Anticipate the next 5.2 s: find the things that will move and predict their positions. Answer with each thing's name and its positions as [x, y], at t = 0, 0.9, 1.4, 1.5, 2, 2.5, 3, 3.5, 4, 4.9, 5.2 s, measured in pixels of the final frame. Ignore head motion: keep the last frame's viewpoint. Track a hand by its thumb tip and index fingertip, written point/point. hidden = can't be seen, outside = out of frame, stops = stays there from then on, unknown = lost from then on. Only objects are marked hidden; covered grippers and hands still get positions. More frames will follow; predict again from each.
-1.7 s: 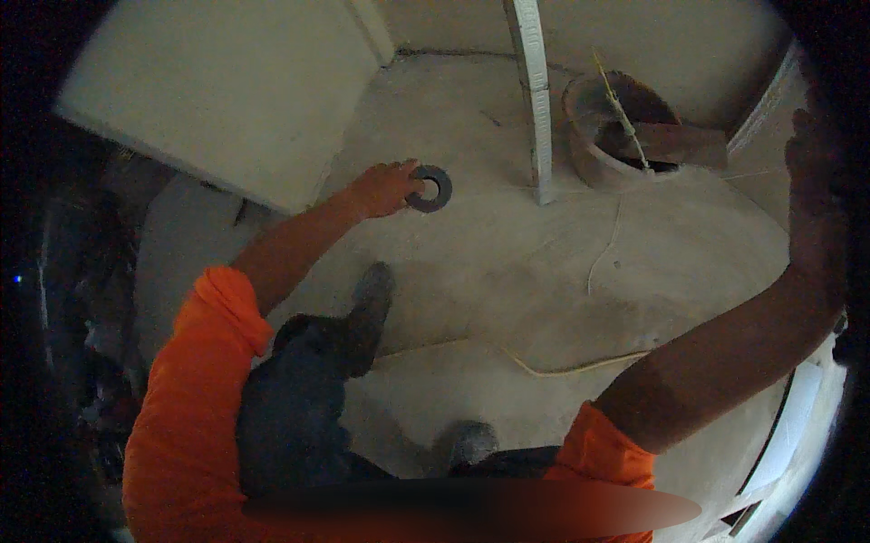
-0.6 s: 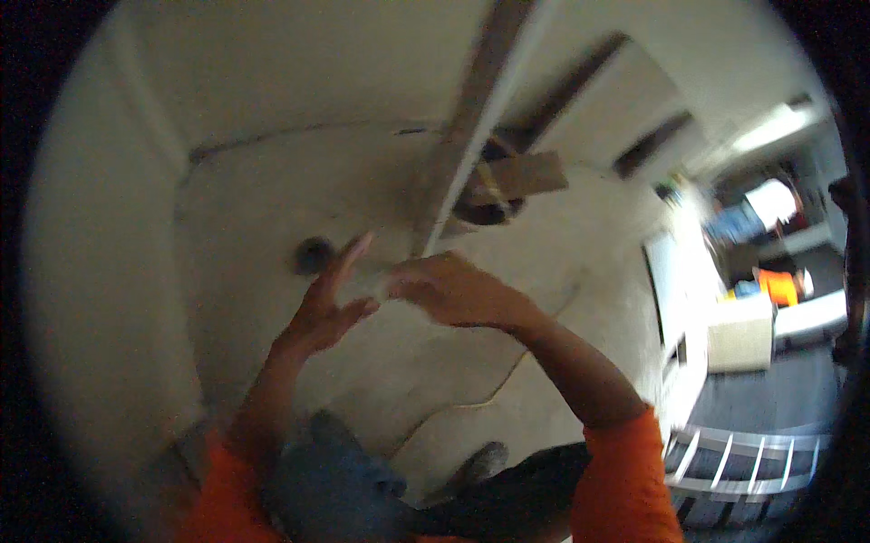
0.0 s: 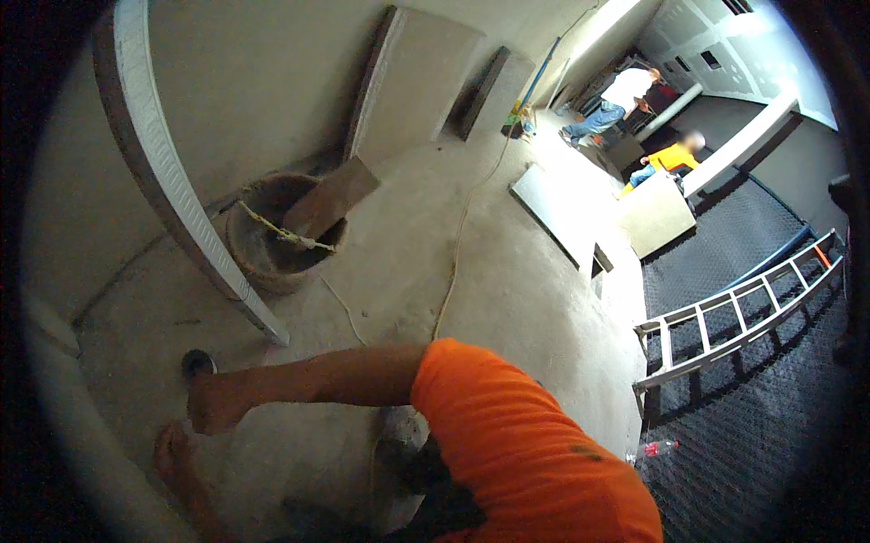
thin pale string line: [189, 429] [201, 433] [216, 452] [216, 450] [206, 450] [216, 430] [210, 445] [228, 443] [241, 414] [221, 420] [224, 418]
left hand: [175, 434]/[173, 425] [199, 436]/[202, 435] [216, 459]/[219, 458] [216, 455]/[220, 456] [209, 471]/[213, 471] [252, 483]/[242, 482] [212, 478]/[210, 481] outside outside outside outside
right hand: [208, 426]/[206, 419] [204, 443]/[197, 430] [221, 454]/[214, 445] [223, 455]/[216, 445] [211, 441]/[213, 435] [216, 421]/[216, 416] [218, 418]/[218, 411] [236, 398]/[238, 395] [231, 389]/[233, 386] [222, 379]/[226, 375] [221, 389]/[226, 387]

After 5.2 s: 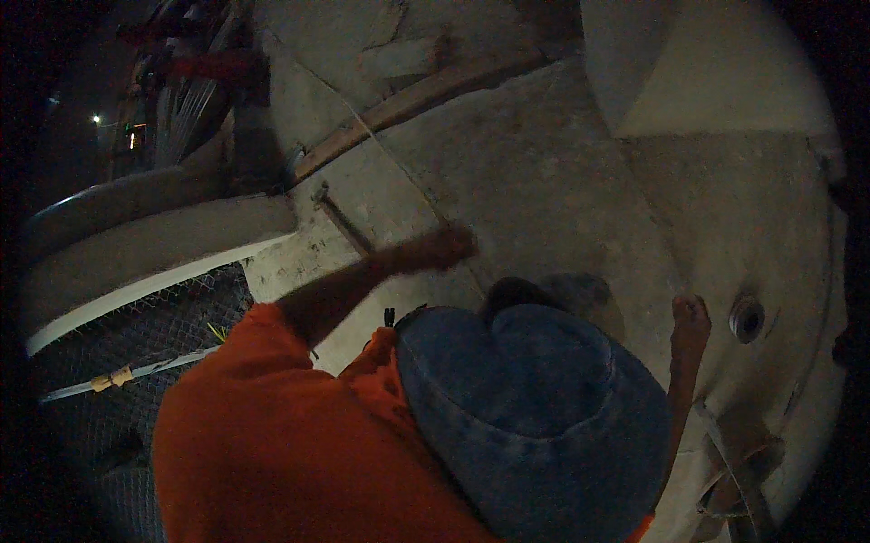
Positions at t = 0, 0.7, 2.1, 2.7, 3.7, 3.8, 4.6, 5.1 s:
thin pale string line: [659, 296] hidden [624, 202] [618, 213] [618, 211] [617, 210] [626, 219] [629, 218]
left hand: [460, 268]/[476, 255] [523, 253]/[518, 248] [603, 193]/[597, 193] [608, 203]/[606, 211] [612, 208]/[612, 213] [612, 209]/[612, 215] [621, 226]/[615, 218] [618, 224]/[611, 219]
right hand: [681, 301]/[679, 304] [690, 296]/[691, 293] [644, 216]/[639, 214] [622, 217]/[617, 215] [621, 222]/[615, 223] [618, 222]/[612, 224] [632, 222]/[631, 220] [636, 230]/[641, 212]

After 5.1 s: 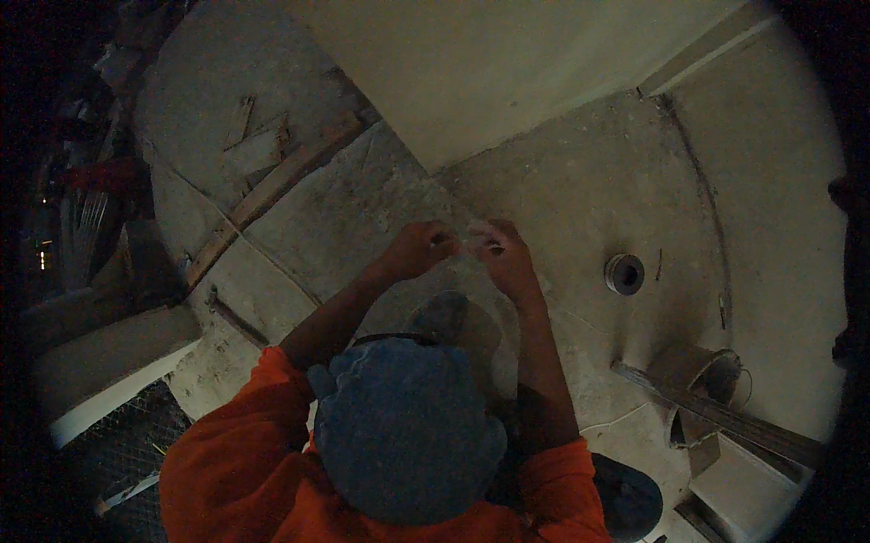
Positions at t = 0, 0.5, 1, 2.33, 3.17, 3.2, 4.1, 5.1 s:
thin pale string line: [465, 239] [460, 243] [469, 231] [438, 284] [426, 268] [426, 267] [431, 260] [451, 255]
left hand: [456, 248]/[451, 246] [458, 249]/[451, 250] [456, 230]/[463, 236] [377, 325]/[379, 309] [389, 265]/[393, 274] [395, 264]/[398, 276] [419, 255]/[429, 263] [424, 245]/[432, 247]
right hand: [474, 246]/[476, 230] [466, 249]/[468, 240] [478, 235]/[487, 221] [494, 257]/[498, 254] [455, 269]/[459, 261] [449, 269]/[453, 261] [435, 259]/[446, 260] [466, 248]/[471, 244]

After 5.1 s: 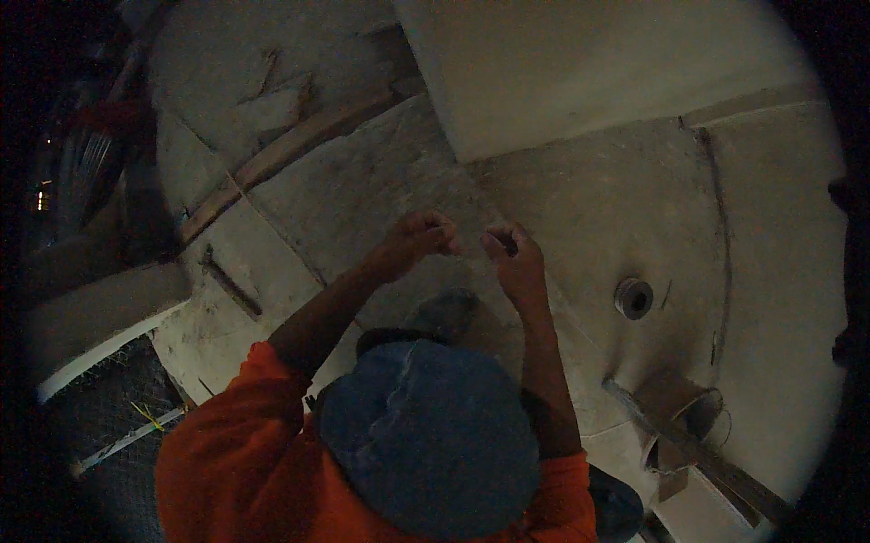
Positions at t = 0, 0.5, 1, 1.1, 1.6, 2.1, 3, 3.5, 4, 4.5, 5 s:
thin pale string line: [470, 244] [460, 237] [452, 236] [460, 234] [477, 230] [475, 224] [473, 222] [474, 228] [474, 224] [475, 227] [461, 236]
left hand: [445, 230]/[452, 234] [450, 234]/[445, 225] [452, 243]/[443, 237] [455, 237]/[451, 235] [463, 231]/[456, 227] [465, 230]/[462, 223] [464, 229]/[460, 220] [466, 227]/[462, 224] [467, 222]/[462, 218] [470, 233]/[466, 230] [452, 237]/[449, 235]
right hand: [487, 239]/[491, 235] [474, 246]/[476, 228] [461, 246]/[465, 241] [465, 241]/[470, 235] [491, 239]/[494, 226] [483, 240]/[488, 225] [487, 235]/[493, 223] [483, 239]/[480, 234] [483, 232]/[490, 223] [482, 228]/[478, 222] [469, 244]/[476, 235]

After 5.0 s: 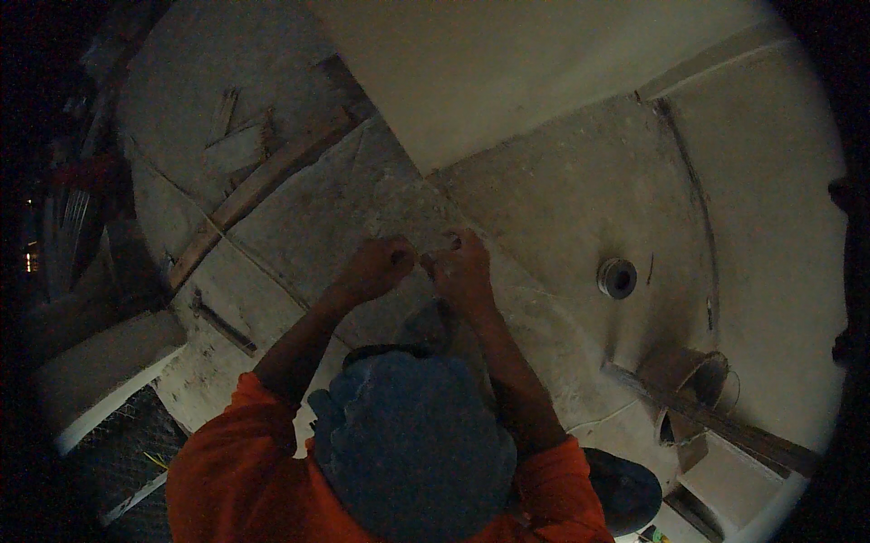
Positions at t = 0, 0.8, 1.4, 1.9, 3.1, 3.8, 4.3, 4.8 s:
thin pale string line: [420, 258] [426, 264] [426, 261] [425, 262] [515, 235] [466, 282] [451, 271] [474, 257]
left hand: [411, 261]/[409, 259] [417, 262]/[414, 260] [417, 273]/[422, 269] [414, 268]/[420, 260] [438, 273]/[431, 263] [387, 347]/[380, 334] [346, 332]/[332, 328] [368, 339]/[346, 321]
right hand: [429, 264]/[435, 255] [429, 271]/[440, 262] [432, 268]/[441, 267] [431, 275]/[436, 259] [589, 203]/[599, 199] [623, 193]/[624, 191] [642, 185]/[647, 181] [648, 163]/[650, 158]

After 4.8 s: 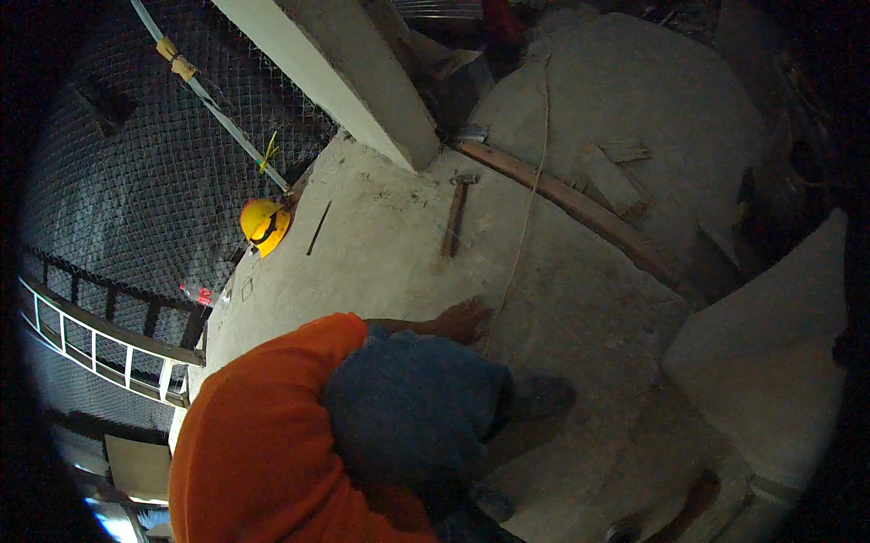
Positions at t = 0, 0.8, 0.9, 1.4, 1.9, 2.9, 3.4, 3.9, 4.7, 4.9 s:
thin pale string line: [585, 388] [625, 389] [622, 384] [605, 403] [608, 405] [659, 408] [665, 426] [685, 429] [691, 424] [760, 476]
left hand: [483, 336]/[488, 311] [473, 335]/[484, 305] [473, 332]/[482, 302] [484, 348]/[496, 315] [488, 348]/[497, 315] [454, 339]/[468, 308] [453, 338]/[465, 308] [453, 334]/[455, 309] [452, 328]/[459, 307] [466, 315]/[462, 310]
right hand: [707, 471]/[711, 470] [709, 477]/[713, 481] [709, 478]/[710, 483] [710, 498]/[712, 497] [720, 493]/[716, 498] [717, 463]/[715, 467] [718, 477]/[715, 482] [756, 476]/[764, 477] [768, 472]/[771, 475] [763, 482]/[761, 486]

